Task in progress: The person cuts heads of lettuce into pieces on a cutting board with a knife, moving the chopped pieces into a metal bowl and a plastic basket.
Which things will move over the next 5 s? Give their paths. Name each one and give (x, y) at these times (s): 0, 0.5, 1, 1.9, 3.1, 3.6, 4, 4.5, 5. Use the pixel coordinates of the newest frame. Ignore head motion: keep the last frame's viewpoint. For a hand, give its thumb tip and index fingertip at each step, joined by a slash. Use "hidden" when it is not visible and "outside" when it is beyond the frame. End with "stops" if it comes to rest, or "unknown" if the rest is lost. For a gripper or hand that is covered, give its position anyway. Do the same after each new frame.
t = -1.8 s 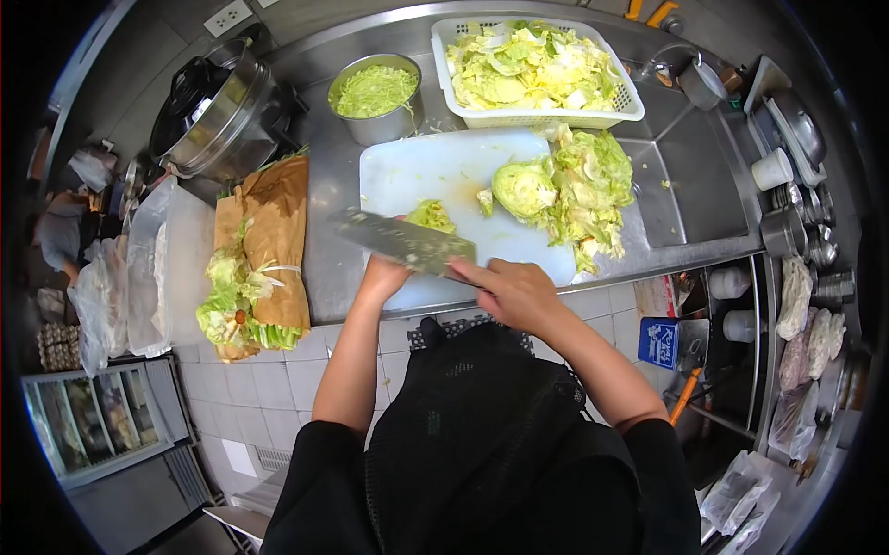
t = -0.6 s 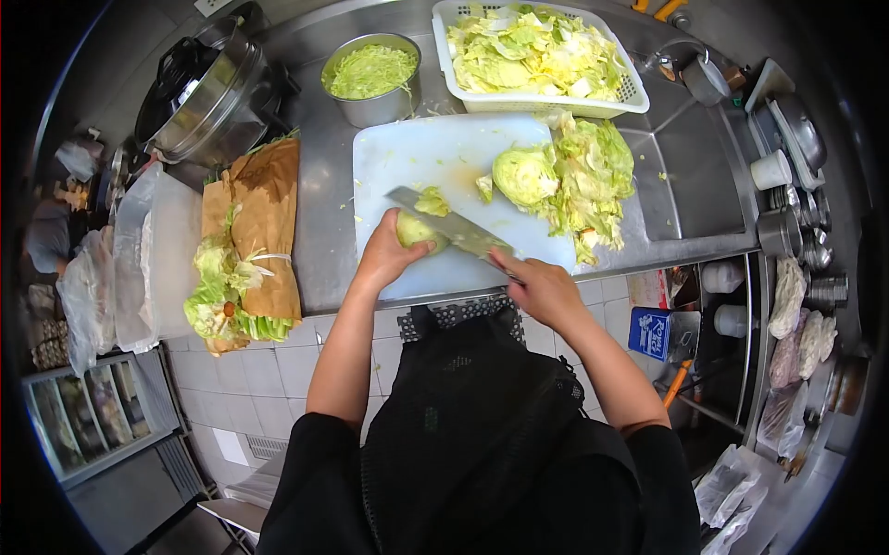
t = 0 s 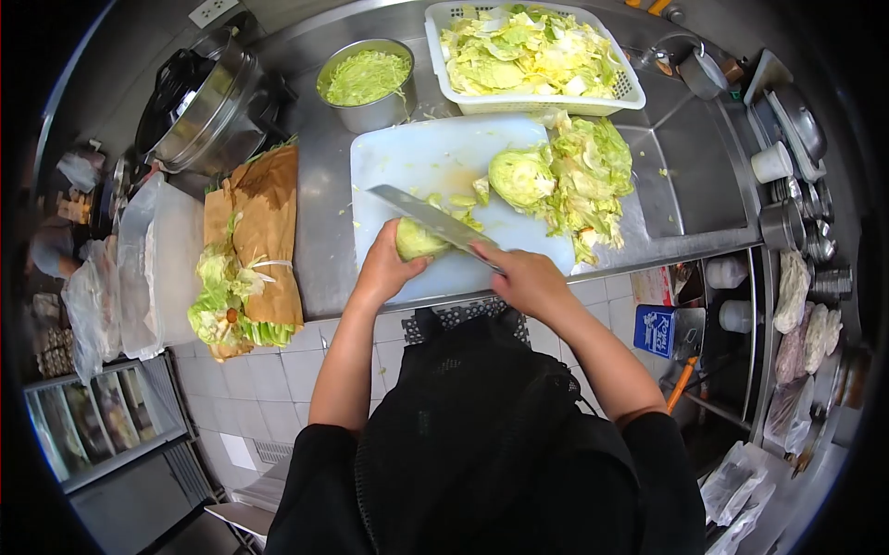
large kitchen knife: (439, 222) (388, 236) (410, 219) (425, 240) (440, 221) (424, 209) stops
head of lettuce: (420, 237) (406, 222) (405, 239) (346, 214) (419, 227) (418, 225) (419, 221) (412, 222) (411, 223)
left hand: (427, 260)/(406, 222) (414, 251)/(394, 227) (417, 246)/(392, 225) (328, 228)/(319, 200) (404, 210)/(402, 207) (405, 210)/(403, 207) (406, 212)/(402, 209) (395, 230)/(395, 218) (398, 227)/(398, 215)
right hand: (498, 279)/(475, 247) (461, 283)/(431, 254) (472, 278)/(449, 239) (467, 279)/(455, 259) (495, 272)/(500, 262) (472, 252)/(476, 243) (485, 251)/(485, 242) (474, 249)/(473, 238) (491, 246)/(486, 239)

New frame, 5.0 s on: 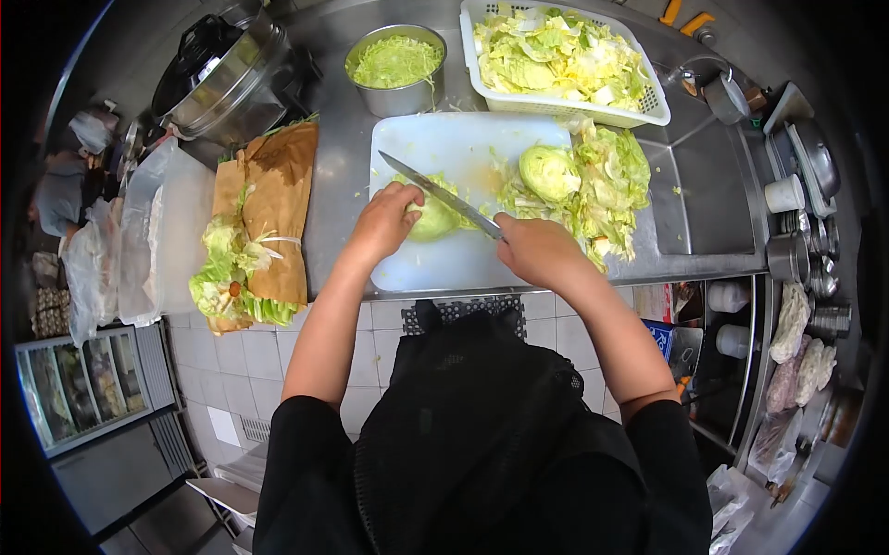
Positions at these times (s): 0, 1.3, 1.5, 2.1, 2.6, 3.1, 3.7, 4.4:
left hand: (416, 215)/(417, 204) (425, 213)/(420, 201) (426, 211)/(420, 200) (423, 214)/(420, 200) (429, 211)/(424, 199) (431, 211)/(425, 199) (437, 212)/(431, 196) (444, 211)/(437, 195)
right hand: (510, 244)/(505, 237) (495, 246)/(496, 235) (505, 240)/(505, 227) (512, 242)/(510, 228) (488, 241)/(488, 230) (510, 243)/(509, 230) (511, 244)/(516, 232) (510, 250)/(513, 237)

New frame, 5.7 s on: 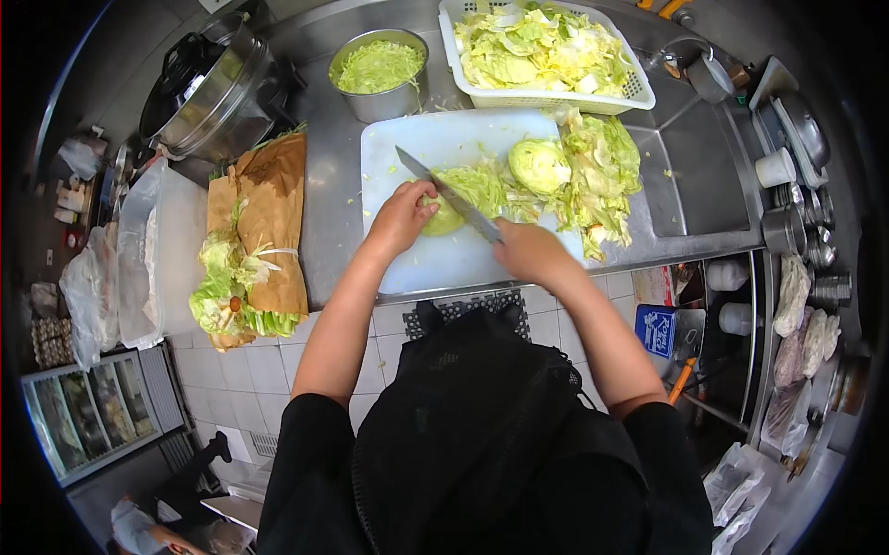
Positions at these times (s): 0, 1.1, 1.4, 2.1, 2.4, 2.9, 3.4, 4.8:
large kitchen knife: (453, 198) (450, 199) (458, 198) (459, 198) (455, 201) (457, 211) (460, 218) (423, 209)
head of lettuce: (443, 211) (445, 210) (450, 211) (453, 214) (452, 214) (457, 211) (458, 209) (462, 198)
left hand: (435, 208)/(430, 195) (432, 201)/(427, 192) (434, 205)/(428, 196) (436, 213)/(428, 205) (434, 214)/(427, 208) (435, 219)/(428, 210) (436, 223)/(431, 215) (409, 228)/(409, 222)
right hand: (498, 245)/(501, 235) (490, 245)/(495, 235) (510, 246)/(513, 236) (510, 250)/(513, 241) (506, 249)/(509, 238) (508, 263)/(512, 252) (517, 270)/(519, 256) (468, 257)/(471, 249)

